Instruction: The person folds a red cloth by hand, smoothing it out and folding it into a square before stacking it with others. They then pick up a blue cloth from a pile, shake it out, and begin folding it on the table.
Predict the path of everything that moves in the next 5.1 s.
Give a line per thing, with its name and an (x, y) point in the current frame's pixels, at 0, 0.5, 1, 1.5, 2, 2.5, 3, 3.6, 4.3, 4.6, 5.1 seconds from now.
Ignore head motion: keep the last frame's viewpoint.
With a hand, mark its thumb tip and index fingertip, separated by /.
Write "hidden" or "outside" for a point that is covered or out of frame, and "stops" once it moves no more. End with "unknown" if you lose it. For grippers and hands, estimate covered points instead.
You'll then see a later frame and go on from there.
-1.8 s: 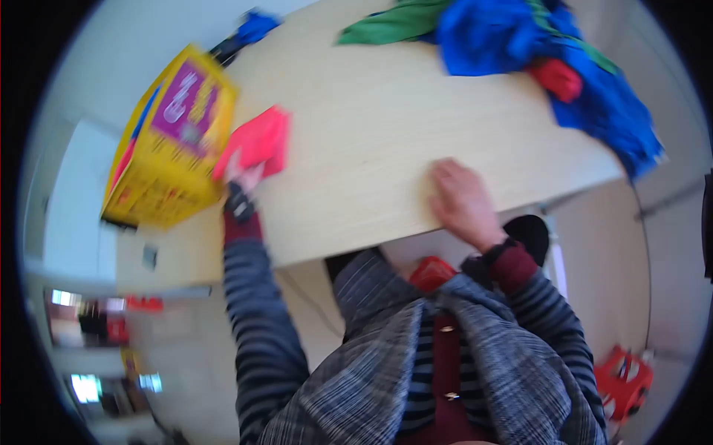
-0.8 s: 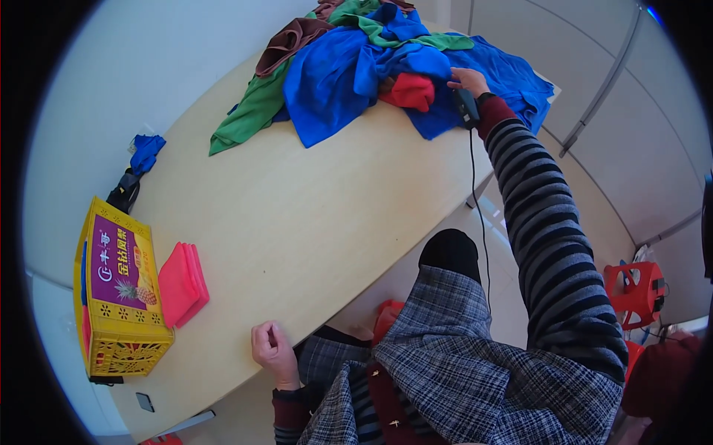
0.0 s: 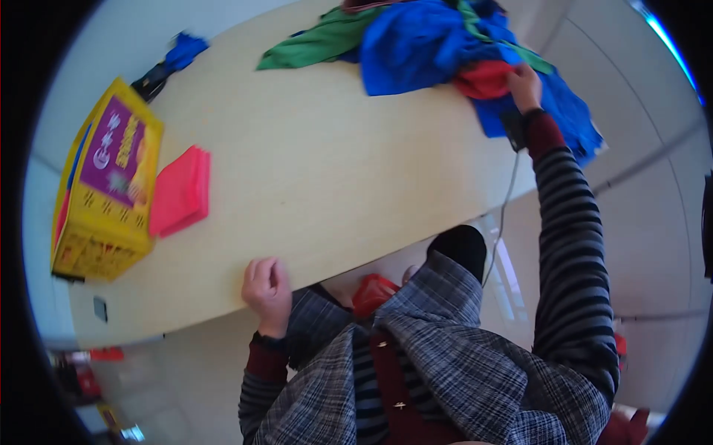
red cloth: (486, 79) (418, 154) (360, 237) (383, 154) (339, 168) (246, 212) (346, 182) (331, 190) (332, 198) (337, 200) (338, 207)
left hand: (276, 262)/(276, 263) (281, 252)/(281, 254) (293, 193)/(269, 171) (270, 143)/(272, 135) (236, 205)/(232, 198) (126, 118)/(125, 108) (311, 116)/(311, 106) (268, 232)/(254, 220) (268, 239)/(267, 236) (280, 262)/(274, 247) (305, 294)/(295, 276)
right hand: (510, 71)/(511, 68) (448, 23)/(436, 28) (399, 64)/(383, 79) (457, 32)/(448, 38) (471, 146)/(467, 142) (372, 268)/(363, 264) (432, 234)/(433, 228) (437, 216)/(433, 204) (444, 213)/(438, 201) (446, 217)/(442, 204) (449, 217)/(443, 203)

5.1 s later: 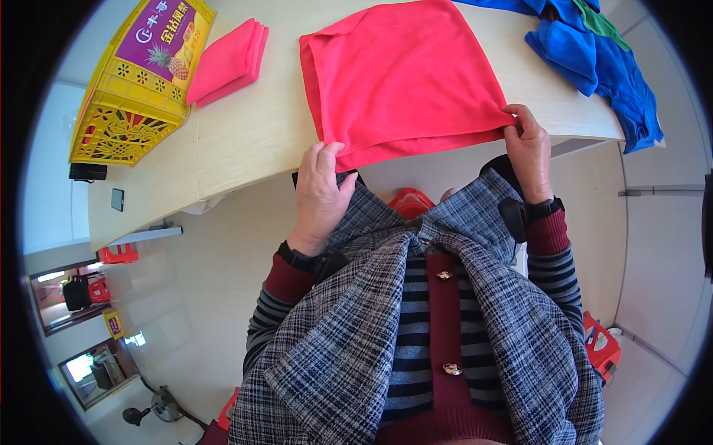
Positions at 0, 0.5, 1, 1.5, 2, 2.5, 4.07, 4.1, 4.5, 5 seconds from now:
red cloth: (401, 80) (402, 80) (402, 78) (401, 75) (396, 67) outside (419, 48) (417, 48) (412, 49) (411, 50)
left hand: (346, 168)/(340, 144) (348, 167)/(336, 143) (330, 157)/(329, 143) (327, 154)/(328, 141) (314, 138)/(315, 128) outside (342, 67)/(340, 66) (323, 61)/(318, 62) (316, 54)/(310, 58) (312, 57)/(306, 66)
right hand: (510, 124)/(506, 108) (512, 127)/(509, 112) (514, 125)/(509, 110) (515, 124)/(502, 111) (515, 116)/(503, 100) (617, 9)/outside (454, 128)/(450, 118) (455, 128)/(451, 118) (458, 125)/(457, 119) (473, 125)/(472, 120)

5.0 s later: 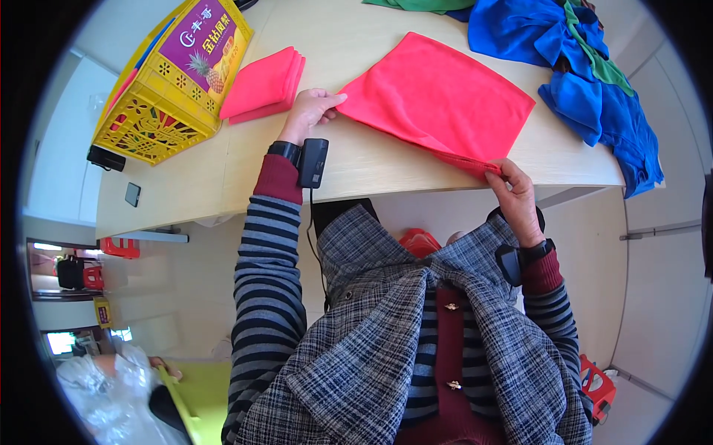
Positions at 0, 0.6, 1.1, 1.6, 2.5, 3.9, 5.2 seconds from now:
red cloth: (438, 101) (439, 102) (437, 77) (427, 74) (425, 112) (428, 122) (428, 122)
left hand: (346, 95)/(340, 103) (345, 96)/(334, 101) (309, 31)/(303, 36) outside (340, 156)/(333, 145) (465, 110)/(470, 87) unknown
right hand: (486, 175)/(486, 169) (495, 168)/(494, 159) (544, 91)/(539, 80) (564, 29)/(555, 17) (518, 174)/(515, 167) (461, 149)/(485, 123) (467, 151)/(486, 124)

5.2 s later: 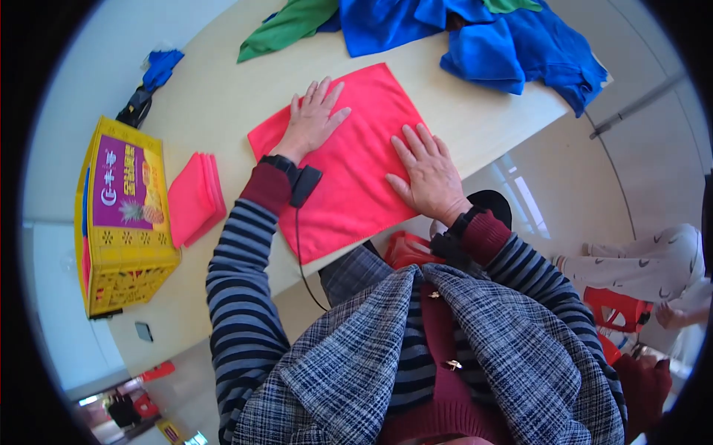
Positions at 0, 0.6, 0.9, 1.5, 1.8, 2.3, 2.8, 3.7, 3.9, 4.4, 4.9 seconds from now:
right hand: (391, 177)/(398, 138) (389, 178)/(396, 138) (385, 174)/(392, 136) (341, 217)/(336, 179) (383, 179)/(382, 142) (330, 175)/(323, 136) (383, 124)/(387, 92) (336, 100)/(339, 72) (348, 101)/(353, 73) (357, 147)/(357, 111) (370, 180)/(368, 144)

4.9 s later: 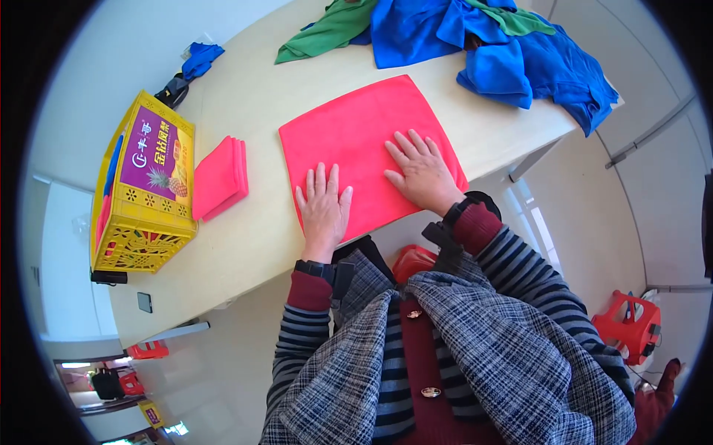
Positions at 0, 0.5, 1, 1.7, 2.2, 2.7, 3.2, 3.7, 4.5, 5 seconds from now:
red cloth: (368, 154) (368, 154) (368, 154) (368, 154) (367, 160) (364, 175) (362, 155) (356, 159) (356, 173) (360, 169)
left hand: (348, 190)/(332, 167) (334, 193)/(315, 171) (329, 195)/(311, 173) (349, 225)/(329, 194) (338, 247)/(328, 214) (304, 249)/(303, 236) (293, 163)/(287, 161) (294, 192)/(273, 178) (292, 205)/(270, 188) (332, 192)/(320, 169)
right hand: (385, 172)/(387, 140) (430, 152)/(431, 128) (456, 148)/(460, 123) (411, 199)/(410, 162) (459, 192)/(440, 169) (465, 184)/(457, 176) (410, 109)/(416, 106) (428, 136)/(434, 121) (437, 149)/(436, 137) (331, 195)/(335, 162)

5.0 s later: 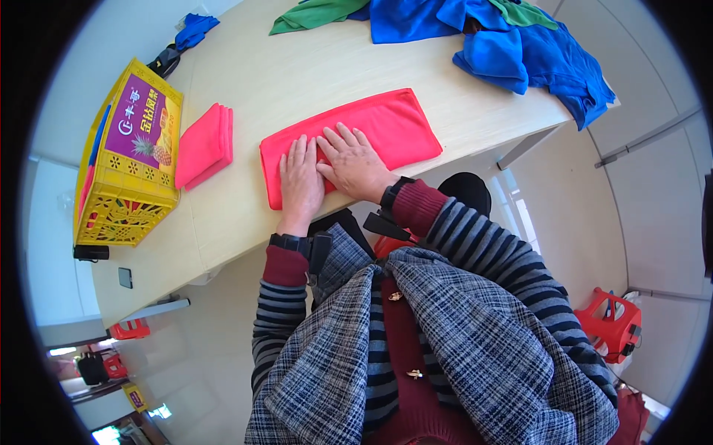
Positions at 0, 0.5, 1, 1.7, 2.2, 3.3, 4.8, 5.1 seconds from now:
left hand: (320, 162)/(308, 138) (311, 160)/(292, 137) (327, 152)/(310, 127) (404, 118)/(403, 95) (399, 96)/(398, 89) (378, 133)/(369, 104) (316, 162)/(301, 140) (319, 164)/(303, 140)
right hand: (318, 164)/(324, 132) (370, 130)/(380, 101) (422, 123)/(426, 100) (421, 175)/(422, 147) (415, 178)/(416, 146) (417, 174)/(418, 143) (371, 134)/(375, 106) (372, 134)/(375, 106)

